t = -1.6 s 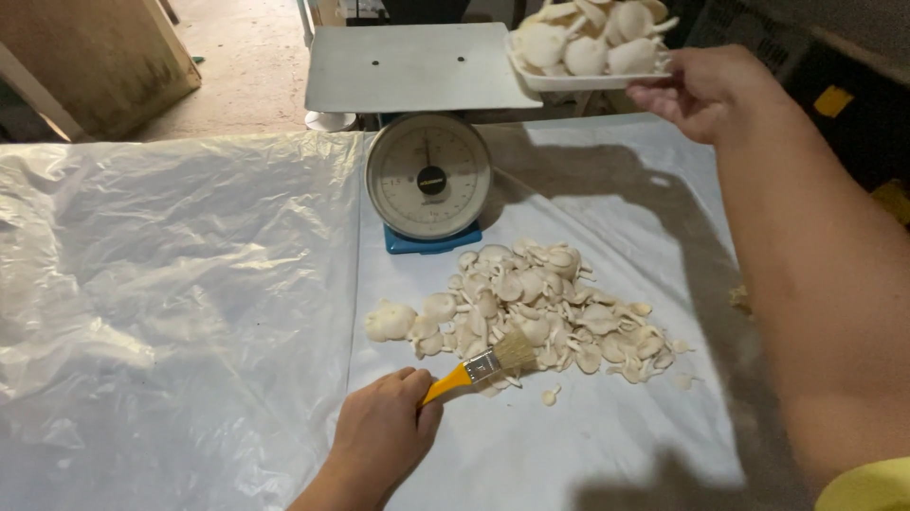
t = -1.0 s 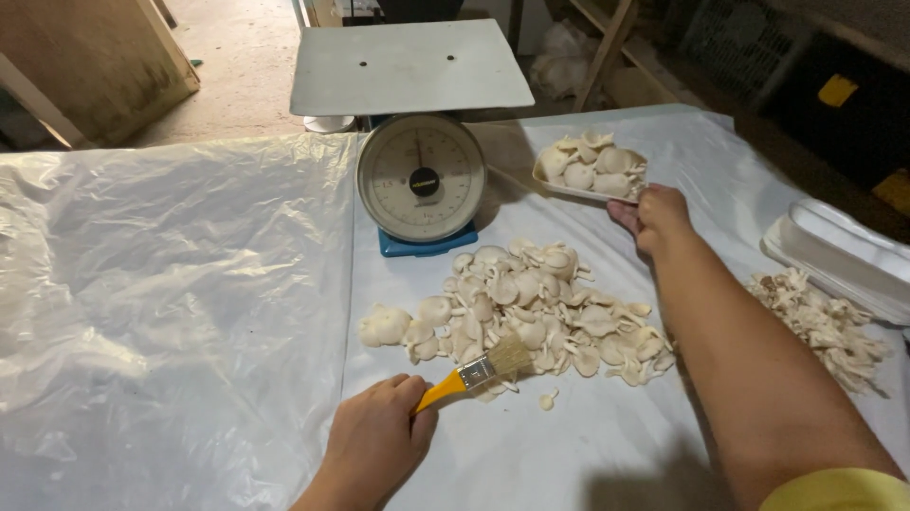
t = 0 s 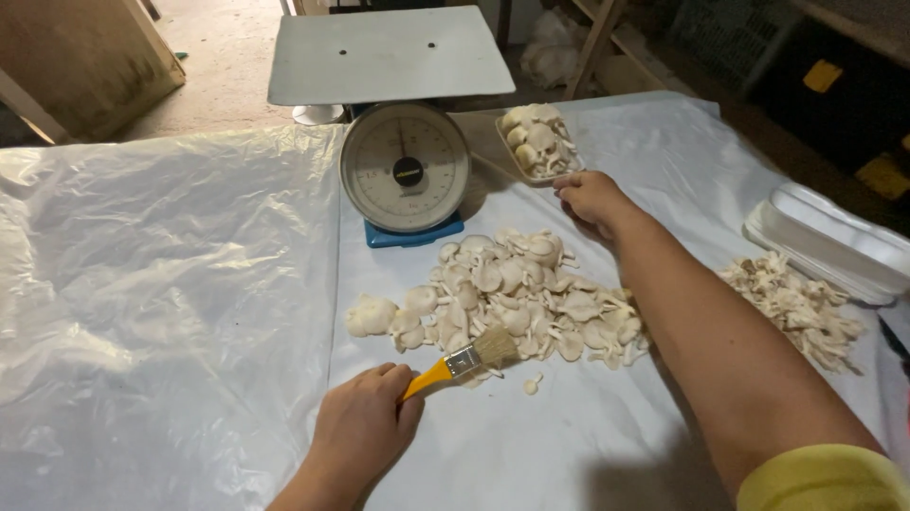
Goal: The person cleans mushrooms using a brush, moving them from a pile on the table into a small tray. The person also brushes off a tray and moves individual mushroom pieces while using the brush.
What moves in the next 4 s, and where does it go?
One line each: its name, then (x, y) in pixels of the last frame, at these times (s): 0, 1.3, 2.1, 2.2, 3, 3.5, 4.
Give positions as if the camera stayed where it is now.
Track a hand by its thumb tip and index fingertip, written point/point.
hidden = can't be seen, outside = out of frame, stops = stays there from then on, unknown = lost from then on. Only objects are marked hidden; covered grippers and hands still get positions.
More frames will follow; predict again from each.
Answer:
yellow-handled brush: (458, 363) (343, 258) (388, 284) (394, 283) outside outside outside
foam tray full of mushrooms: (539, 143) (500, 149) stops
white foam tray: (839, 231) (524, 455) (512, 485) (512, 485) (559, 444) (530, 419) (574, 346)
left hand: (409, 396)/(405, 400) (339, 306)/(341, 317) (361, 327)/(347, 336) (366, 328)/(349, 337) outside outside outside
right hand: (564, 192)/(551, 186) outside (494, 357)/(485, 343) (498, 405)/(496, 381) (634, 415)/(614, 397) (626, 413)/(612, 392) (693, 361)/(705, 352)

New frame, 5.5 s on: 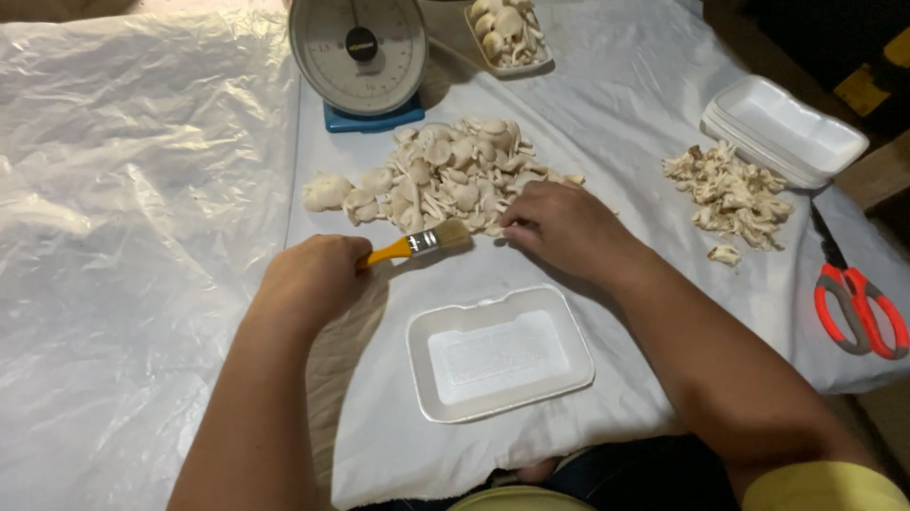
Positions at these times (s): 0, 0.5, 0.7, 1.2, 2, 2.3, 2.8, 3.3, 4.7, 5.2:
yellow-handled brush: (415, 244) (426, 239) (402, 219) (414, 226) (412, 228) (419, 230) (430, 238) (444, 241) (425, 224) (438, 227)
small oyster mushroom piece: (498, 236) (494, 239) (456, 311) (437, 344) stops
oyster mushroom piece: hidden hidden hidden (599, 215) (609, 222) (574, 185) (508, 206) (495, 223) (505, 213) (502, 214)
left hand: (358, 274)/(365, 275) (367, 267)/(376, 266) (355, 255)/(355, 258) (367, 260)/(360, 269) (369, 262)/(354, 273) (372, 265)/(367, 271) (388, 271)/(375, 277) (399, 271)/(391, 272) (380, 259)/(373, 258) (395, 262)/(388, 263)
right hand: (505, 234)/(507, 231) (502, 244)/(507, 237) (466, 312)/(464, 308) (443, 344)/(448, 332) (610, 242)/(613, 234) (565, 223)/(561, 207) (517, 209)/(515, 196) (502, 225)/(498, 215) (516, 211)/(515, 207) (510, 214)/(509, 209)

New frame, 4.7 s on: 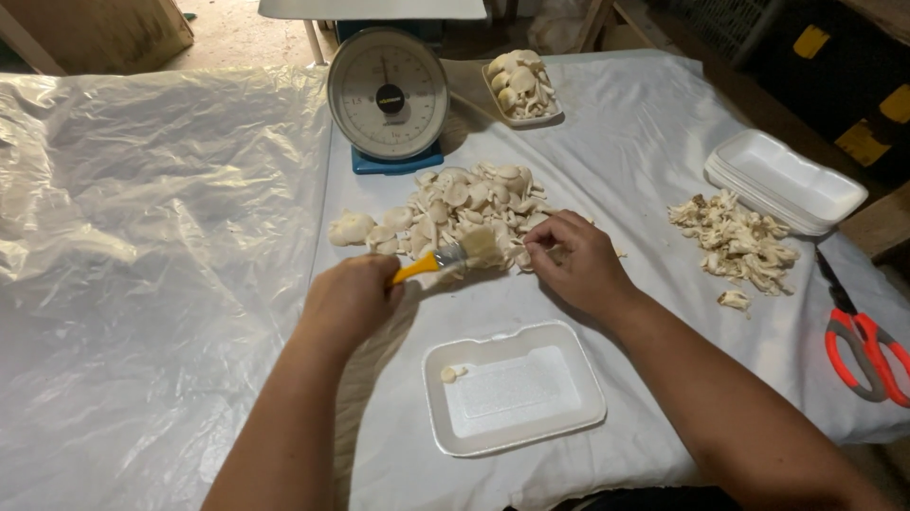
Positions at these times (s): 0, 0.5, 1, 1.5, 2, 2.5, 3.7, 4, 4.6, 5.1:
yellow-handled brush: (444, 257) (455, 260) (431, 249) (428, 248) (429, 251) (434, 251) (446, 261) (446, 261) (460, 266) (462, 264)
oyster mushroom piece: (518, 248) (515, 250) (446, 377) stops
tiny oyster mushroom piece: hidden hidden hidden hidden (611, 250) (579, 214) (516, 251) stops
right hand: (528, 247)/(527, 243) (523, 249)/(522, 245) (463, 371)/(465, 372) (531, 289)/(525, 282) (627, 258)/(623, 257) (581, 233)/(577, 225) (530, 244)/(527, 245) (529, 245)/(526, 245) (520, 251)/(514, 248) (518, 251)/(514, 249)

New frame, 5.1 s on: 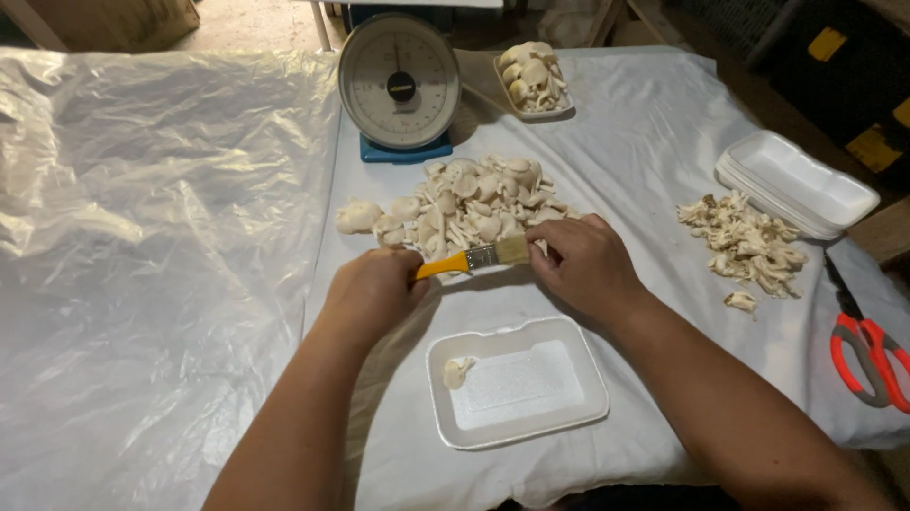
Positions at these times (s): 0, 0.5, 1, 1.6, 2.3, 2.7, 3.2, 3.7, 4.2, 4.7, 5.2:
yellow-handled brush: (473, 258) (427, 238) (423, 231) (413, 227) (414, 228) (416, 231) (418, 231) (426, 238) (433, 241) (462, 251) (466, 251)
tiny oyster mushroom piece: (525, 244) (501, 268) (458, 388) (452, 399) stops
slender oyster mushroom piece: hidden hidden hidden hidden hidden (528, 199) (541, 207) (542, 224) (531, 225) (516, 237) (516, 237)
left hand: (423, 284)/(419, 279) (389, 270)/(380, 270) (383, 262)/(373, 267) (374, 263)/(365, 266) (379, 264)/(371, 266) (379, 266)/(372, 264) (379, 265)/(371, 266) (385, 269)/(376, 274) (391, 272)/(381, 277) (417, 278)/(405, 279) (418, 281)/(410, 281)
right hand: (531, 247)/(527, 244) (514, 272)/(507, 260) (466, 375)/(483, 382) (479, 208)/(484, 206) (509, 193)/(513, 190) (537, 198)/(541, 194) (551, 213)/(551, 204) (549, 229)/(546, 219) (544, 220)/(540, 214) (524, 236)/(520, 233) (525, 234)/(521, 232)

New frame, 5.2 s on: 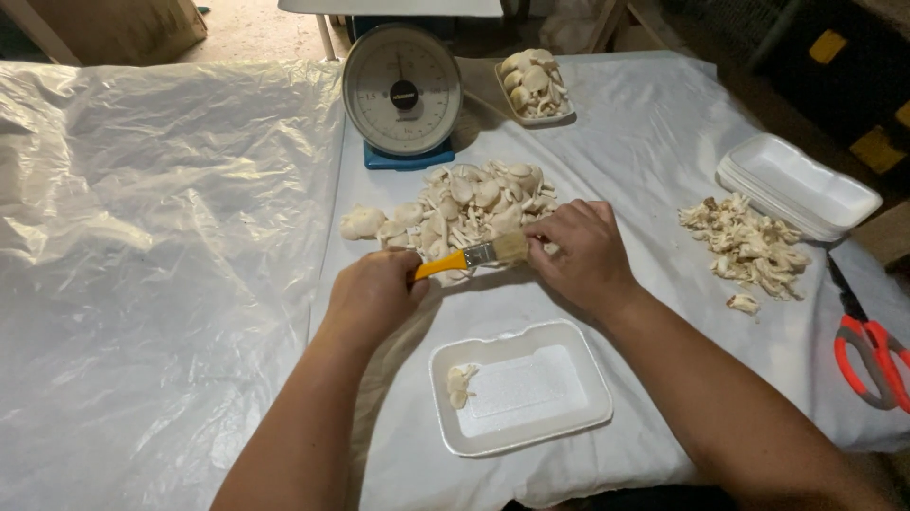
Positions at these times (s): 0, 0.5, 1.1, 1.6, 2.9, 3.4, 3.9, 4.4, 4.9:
yellow-handled brush: (472, 255) (456, 250) (453, 250) (451, 248) (462, 255) (458, 251) (451, 248) (450, 245) (397, 215)
slender oyster mushroom piece: (522, 241) (523, 237) (524, 234) (530, 236) (518, 242) (519, 241) (518, 239) (517, 240) (455, 374)
left hand: (426, 285)/(418, 285) (411, 281)/(402, 281) (410, 280)/(401, 283) (409, 277)/(399, 280) (419, 285)/(407, 286) (414, 280)/(404, 282) (408, 278)/(402, 279) (410, 276)/(399, 275) (365, 253)/(355, 255)
right hand: (531, 238)/(526, 236) (534, 235)/(531, 235) (537, 235)/(534, 233) (544, 236)/(542, 234) (535, 246)/(531, 239) (533, 245)/(529, 241) (534, 244)/(531, 236) (535, 243)/(528, 238) (477, 357)/(472, 364)

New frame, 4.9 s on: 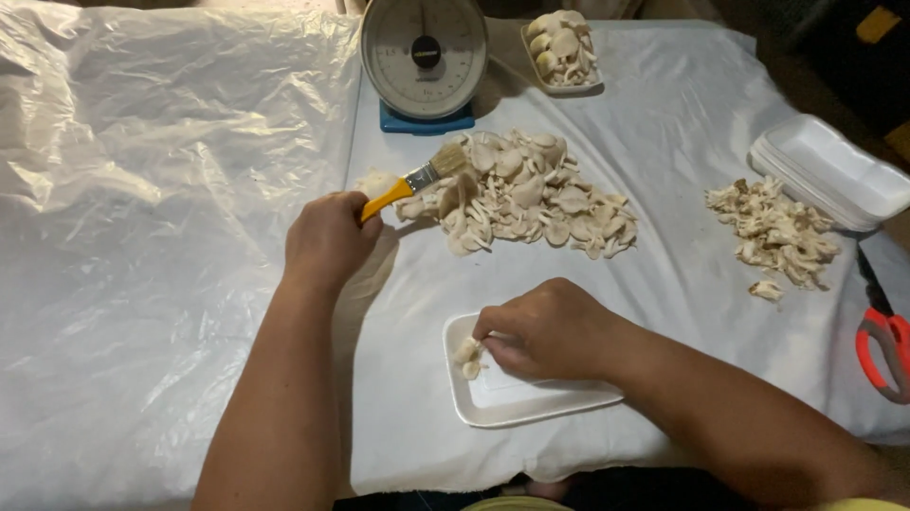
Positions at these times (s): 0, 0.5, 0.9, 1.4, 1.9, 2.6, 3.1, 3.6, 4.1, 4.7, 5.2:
yellow-handled brush: (414, 183) (385, 164) (406, 181) (417, 185) (441, 201) (463, 225) (472, 237) (477, 236) (481, 236) (488, 239) (475, 224)
pale oyster mushroom piece: hidden hidden hidden (511, 216) (520, 208) (532, 219) (531, 222) (531, 223) (535, 224) (543, 224) (539, 216)
left hand: (379, 222)/(369, 222) (352, 207)/(343, 213) (371, 219)/(364, 219) (379, 224)/(374, 220) (401, 234)/(392, 236) (415, 252)/(404, 260) (425, 260)/(420, 260) (428, 259)/(423, 255) (431, 258)/(427, 257) (439, 261)/(431, 261) (428, 253)/(421, 252)
right hand: (492, 334)/(486, 340) (496, 332)/(493, 336) (533, 240)/(526, 232) (527, 225)/(510, 215) (538, 219)/(536, 213) (551, 220)/(548, 216) (550, 222)/(545, 221) (544, 220)/(540, 218) (543, 226)/(540, 220) (549, 221)/(548, 214) (553, 217)/(554, 211)

